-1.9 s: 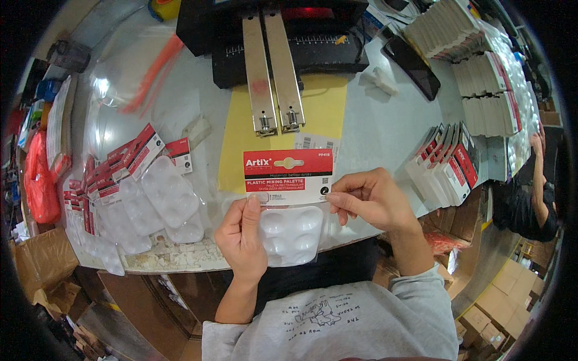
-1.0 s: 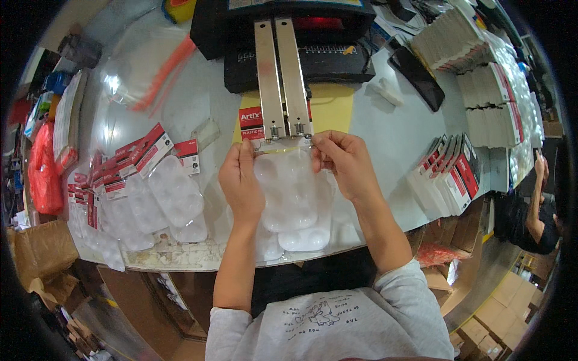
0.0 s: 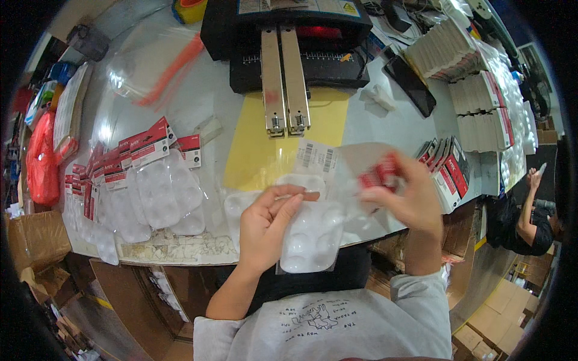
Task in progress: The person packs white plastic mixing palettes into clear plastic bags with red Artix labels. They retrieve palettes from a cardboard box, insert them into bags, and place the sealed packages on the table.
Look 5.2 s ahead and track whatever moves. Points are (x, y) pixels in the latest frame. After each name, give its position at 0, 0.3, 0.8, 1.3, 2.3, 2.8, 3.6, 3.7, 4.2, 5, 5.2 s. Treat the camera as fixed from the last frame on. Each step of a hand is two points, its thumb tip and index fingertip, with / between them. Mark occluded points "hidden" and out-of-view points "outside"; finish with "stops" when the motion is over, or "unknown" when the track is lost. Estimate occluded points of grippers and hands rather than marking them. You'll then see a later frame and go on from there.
bagged white palette: (311, 233) (303, 236) (292, 227) (288, 232) (285, 187) (171, 199) stops
red Artix header card: (379, 178) (321, 185) (294, 179) (285, 178) (274, 127) (160, 149) stops
bagged white palette: hidden hidden hidden hidden (297, 210) (297, 210) (310, 248) (310, 245) (298, 233) (284, 216) (283, 222)
red Artix header card: hidden hidden hidden hidden hidden (448, 172) (333, 187) (332, 194) (307, 188) (279, 166) (280, 168)
left hand: (294, 200)/(298, 195) (296, 206)/(297, 208) (259, 191)/(271, 198) (253, 190)/(264, 198) (247, 138)/(256, 150) (230, 187)/(210, 176) (298, 216)/(294, 204) (300, 216)/(301, 208) (273, 204)/(274, 202) (247, 175)/(254, 186) (246, 171)/(252, 181)
right hand: (369, 192)/(379, 165) (311, 205)/(322, 179) (327, 194)/(327, 200) (324, 193)/(323, 204) (313, 136)/(309, 144) (439, 186)/(460, 146) (327, 197)/(336, 180) (326, 200)/(335, 186) (333, 190)/(340, 181) (318, 173)/(318, 183) (320, 167)/(320, 180)

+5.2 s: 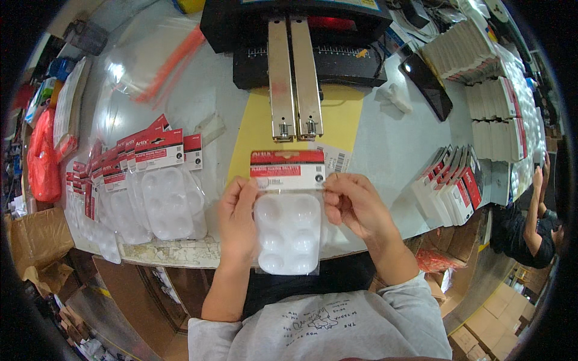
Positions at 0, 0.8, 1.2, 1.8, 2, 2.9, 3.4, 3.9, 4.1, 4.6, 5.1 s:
bagged white palette: (288, 232) (291, 192) (143, 214) stops
red Artix header card: (287, 170) (283, 125) (117, 181) stops
bagged white palette: (247, 220) (247, 220) (247, 220) (274, 252) (294, 265) (290, 245) (288, 195) (291, 198) (256, 212) (222, 203) (222, 203)
red Artix header card: hidden hidden (467, 179) (451, 189) (325, 198) (290, 190) (281, 127) (283, 129) (246, 139) (182, 161) (182, 161)
bagged white palette: (321, 219) (321, 219) (321, 219) (321, 219) (321, 219) (321, 219) (321, 219) (321, 219) (321, 219) (322, 220) (326, 256)
red Artix header card: hidden hidden hidden hidden hidden hidden hidden hidden hidden (470, 181) (403, 208)
left hand: (250, 175)/(257, 186) (252, 144)/(259, 153) (153, 181)/(142, 184) (248, 217)/(248, 212) (276, 227)/(284, 218) (254, 210)/(263, 213) (252, 142)/(258, 157) (257, 143)/(264, 154) (211, 159)/(214, 156) (308, 179)/(296, 181) (310, 227)/(320, 219)
right hand: (330, 174)/(330, 188) (328, 143)/(324, 152) (454, 190)/(480, 153) (438, 196)/(450, 174) (325, 214)/(339, 185) (336, 209)/(331, 210) (327, 140)/(320, 147) (325, 141)/(317, 145) (387, 153)/(396, 136) (452, 206)/(475, 155) (393, 214)/(405, 186)

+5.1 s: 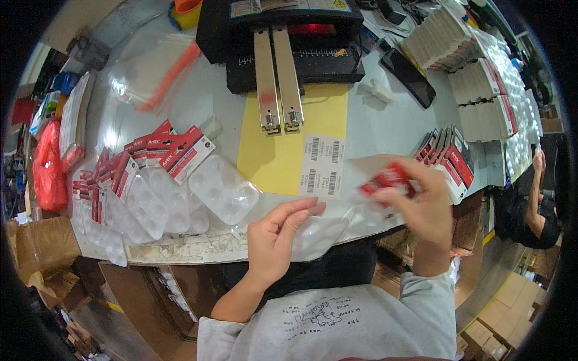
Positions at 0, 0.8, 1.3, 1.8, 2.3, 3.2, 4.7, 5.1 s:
bagged white palette: (316, 231) (296, 227) (280, 176) (179, 204) hidden hidden hidden hidden
red Artix header card: (388, 185) (300, 177) (273, 124) (164, 158) hidden hidden hidden hidden
pile of labeled palette packages: (141, 191) (141, 191) (141, 191) (141, 191) (131, 196) (88, 171) hidden (104, 204)
stack of bagged white palettes: hidden hidden hidden hidden hidden hidden (396, 336) (386, 298)
left hand: (302, 211)/(311, 203) (266, 195)/(273, 201) (248, 140)/(254, 155) (163, 170)/(154, 160) (225, 208)/(213, 183) (159, 183)/(145, 161) (365, 297)/(392, 272) (361, 338)/(382, 279)
right hand: (379, 191)/(388, 164) (338, 197)/(339, 201) (313, 135)/(310, 145) (435, 163)/(458, 131) (443, 184)/(463, 138) (445, 323)/(452, 320) (378, 347)/(396, 340) (363, 328)/(388, 285)

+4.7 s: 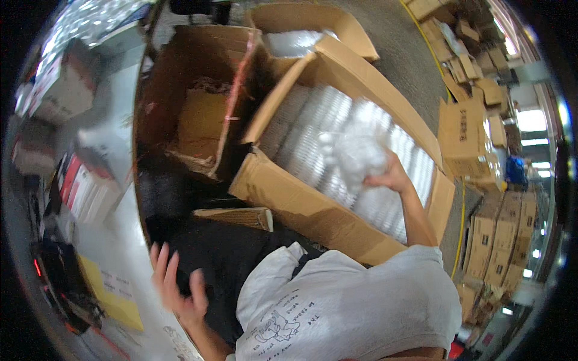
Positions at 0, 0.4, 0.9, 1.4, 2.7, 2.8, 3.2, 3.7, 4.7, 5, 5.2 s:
stack of bagged white palettes: (359, 153) (208, 253) (218, 312) (213, 295) (188, 339) (198, 348) outside (162, 341) (167, 335) (178, 332) (179, 341)
stack of bagged white palettes: hidden hidden hidden (369, 141) (190, 280) (188, 307) (155, 335) (132, 317) (133, 310) (137, 306) (132, 316)
left hand: (205, 277)/(168, 255) (254, 296)/(189, 253) (183, 280)/(208, 267) (187, 271)/(206, 270) (170, 326)/(164, 307) (172, 330)/(163, 309) (181, 341)/(167, 320) (184, 343)/(168, 323) (184, 343)/(160, 313) (178, 326)/(163, 305) (199, 331)/(158, 322)
right hand: (366, 185)/(369, 150) (264, 270)/(212, 229) (252, 310)/(226, 297) (367, 163)/(372, 136) (220, 271)/(192, 277) (207, 291)/(186, 297) (147, 327)/(129, 324) (117, 311)/(115, 290) (149, 306)/(114, 284) (155, 305)/(118, 284) (162, 306)/(122, 293)

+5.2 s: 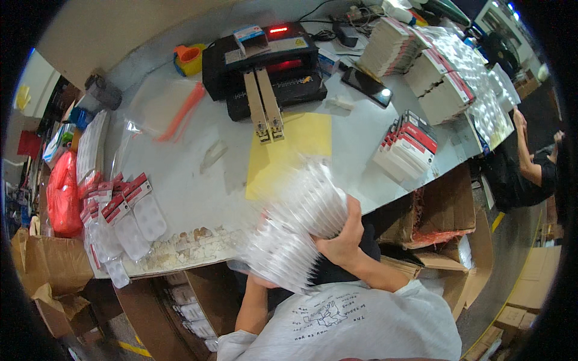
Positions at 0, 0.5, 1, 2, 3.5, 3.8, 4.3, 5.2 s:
stack of bagged white palettes: (278, 253) (282, 246) (271, 222) (283, 219) (276, 220) (282, 227) (258, 210) (271, 222)
stack of bagged white palettes: (312, 199) (310, 182) (331, 199) (332, 200) (320, 205) (328, 209) (321, 179) (319, 197)
bagged white palette: hidden hidden (269, 228) (286, 221) (276, 224) (283, 232) (279, 230) (273, 228)
left hand: (293, 271)/(277, 217) (279, 273)/(270, 231) (275, 234)/(244, 216) (257, 209)/(240, 202) (286, 230)/(269, 214) (294, 244)/(274, 217) (261, 247)/(230, 197) (283, 236)/(260, 217)
right hand: (311, 227)/(340, 191) (317, 213)/(344, 171) (347, 212)/(350, 185) (419, 144)/(423, 127) (325, 222)/(333, 195) (324, 238)/(327, 199) (354, 220)/(345, 169) (333, 213)/(340, 187)

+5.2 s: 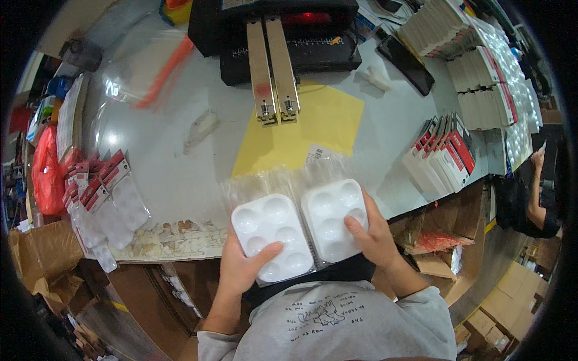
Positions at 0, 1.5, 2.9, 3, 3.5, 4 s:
stack of bagged white palettes: (270, 235) (283, 246) stops
bagged white palette: (271, 237) (281, 240) (283, 242) (286, 241) (284, 191) (235, 187)
red Artix header card: hidden (459, 147) (283, 182) (284, 180) (273, 127) (223, 122)
left hand: (283, 246)/(256, 213) (226, 211)/(226, 213) (241, 208)/(255, 209) (242, 205)/(257, 207) (245, 143)/(251, 161) (200, 144)/(206, 147)
right hand: (344, 221)/(357, 187) (457, 146)/(468, 125) (330, 193)/(328, 193) (334, 196)/(328, 199) (311, 132)/(311, 144) (393, 122)/(406, 99)

